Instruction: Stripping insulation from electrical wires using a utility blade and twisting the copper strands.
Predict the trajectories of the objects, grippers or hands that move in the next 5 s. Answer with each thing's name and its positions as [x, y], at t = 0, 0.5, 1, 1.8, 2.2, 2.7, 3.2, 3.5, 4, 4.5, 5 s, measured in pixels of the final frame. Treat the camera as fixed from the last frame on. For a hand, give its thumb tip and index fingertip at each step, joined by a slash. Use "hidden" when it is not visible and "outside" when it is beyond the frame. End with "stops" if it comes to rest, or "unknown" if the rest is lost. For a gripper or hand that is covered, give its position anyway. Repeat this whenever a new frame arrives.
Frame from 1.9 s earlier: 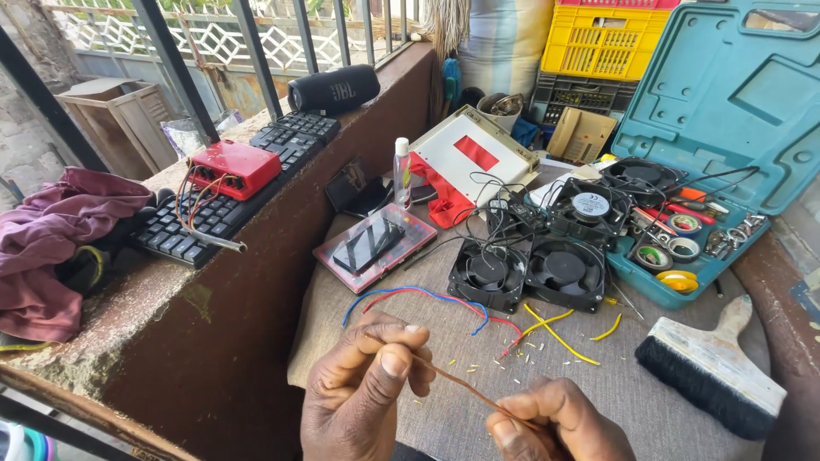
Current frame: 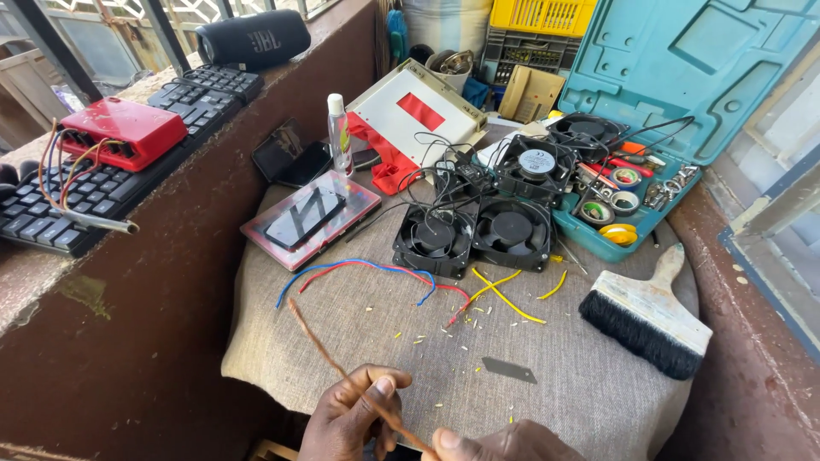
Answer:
twisted bare copper wire: [384, 415] [382, 423] [393, 415] [431, 391] [421, 392] [417, 385] [410, 387] [415, 389] [415, 393] [424, 389] [420, 427]
left hand: [389, 379]/[410, 382] [392, 380]/[415, 385] [394, 384]/[415, 389] [321, 337]/[366, 340] [374, 357]/[383, 366] [395, 369]/[395, 394] [383, 384]/[396, 377] [377, 397]/[394, 369] [398, 389]/[403, 396] outside/[428, 430] [377, 439]/outside

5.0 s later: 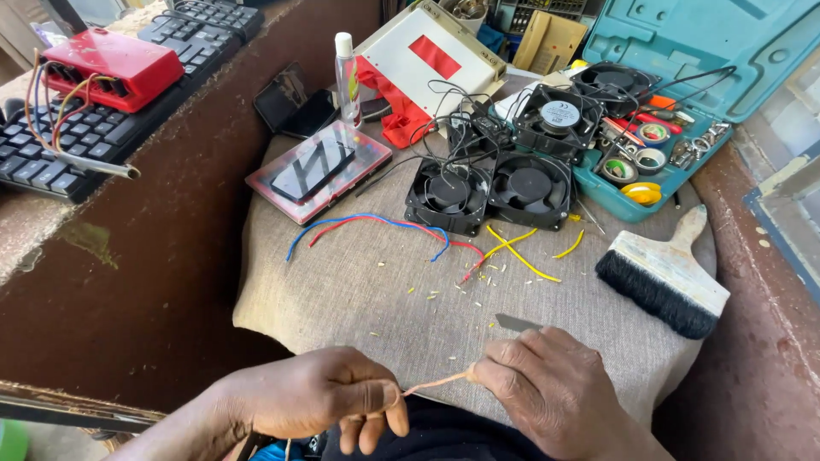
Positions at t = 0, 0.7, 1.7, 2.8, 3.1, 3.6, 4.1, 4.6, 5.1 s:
twisted bare copper wire: [442, 380] [438, 382] [436, 404] [446, 347] [435, 363] [402, 358] [356, 379] [449, 363] [464, 384]
left hand: [399, 391]/[395, 433] [379, 378]/[387, 370] [369, 395]/[364, 386] [375, 345]/[405, 344] [416, 346]/[416, 356] [406, 365]/[414, 354] [391, 388]/[404, 377] [426, 415]/[434, 419] [438, 393]/[466, 421]
right hand: [477, 372]/[476, 371] [482, 392]/[495, 406] [499, 420]/[509, 417] [467, 368]/[464, 351] [459, 376]/[468, 366] [460, 402]/[464, 406] [505, 433]/[477, 457] [528, 382]/[512, 372] [526, 385]/[510, 363]

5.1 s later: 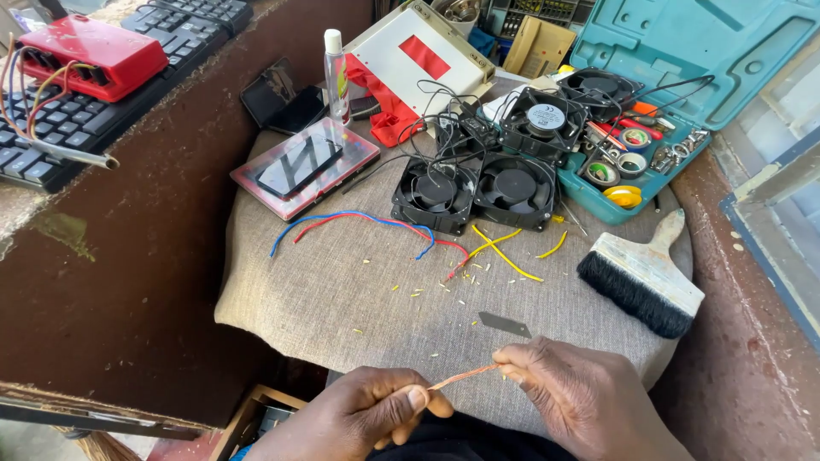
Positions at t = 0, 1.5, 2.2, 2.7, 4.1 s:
twisted bare copper wire: [451, 380] [423, 355] [428, 374] [431, 390] [438, 351]
left hand: [425, 389]/[452, 418] [403, 361]/[391, 372] [406, 401]/[415, 392] [415, 420]/[394, 421] [352, 403]/[343, 403]
right hand: [511, 381]/[496, 360] [508, 330]/[484, 296] [495, 329]/[474, 320] [495, 334]/[501, 336] [565, 270]/[575, 287]

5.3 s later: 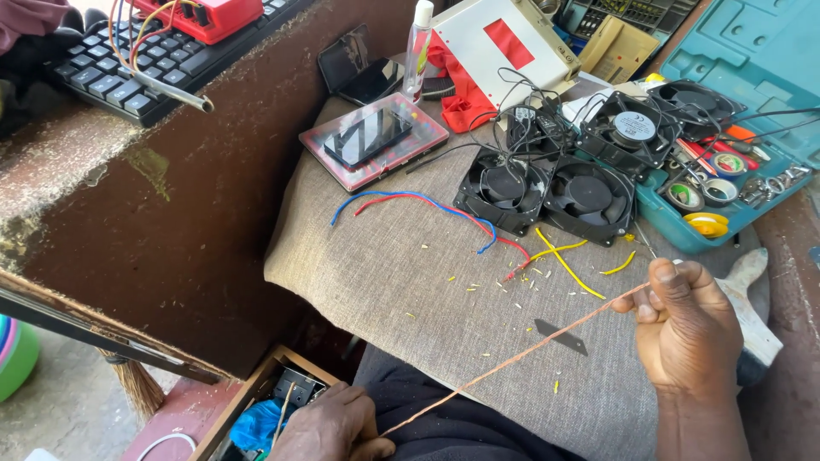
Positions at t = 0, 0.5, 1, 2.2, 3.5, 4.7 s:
twisted bare copper wire: [506, 362] [505, 368] [504, 370] [496, 338] [529, 305] [378, 185]
left hand: [393, 440]/[356, 439] [378, 443]/[395, 452] outside/[353, 456] [359, 358]/[345, 327] [412, 349]/[420, 328] [370, 204]/[398, 198]
right hand: [661, 271]/[670, 281] [649, 271]/[640, 275] [649, 268]/[639, 278] [652, 262]/[641, 275] [690, 258]/[668, 267] [600, 325]/[588, 315]

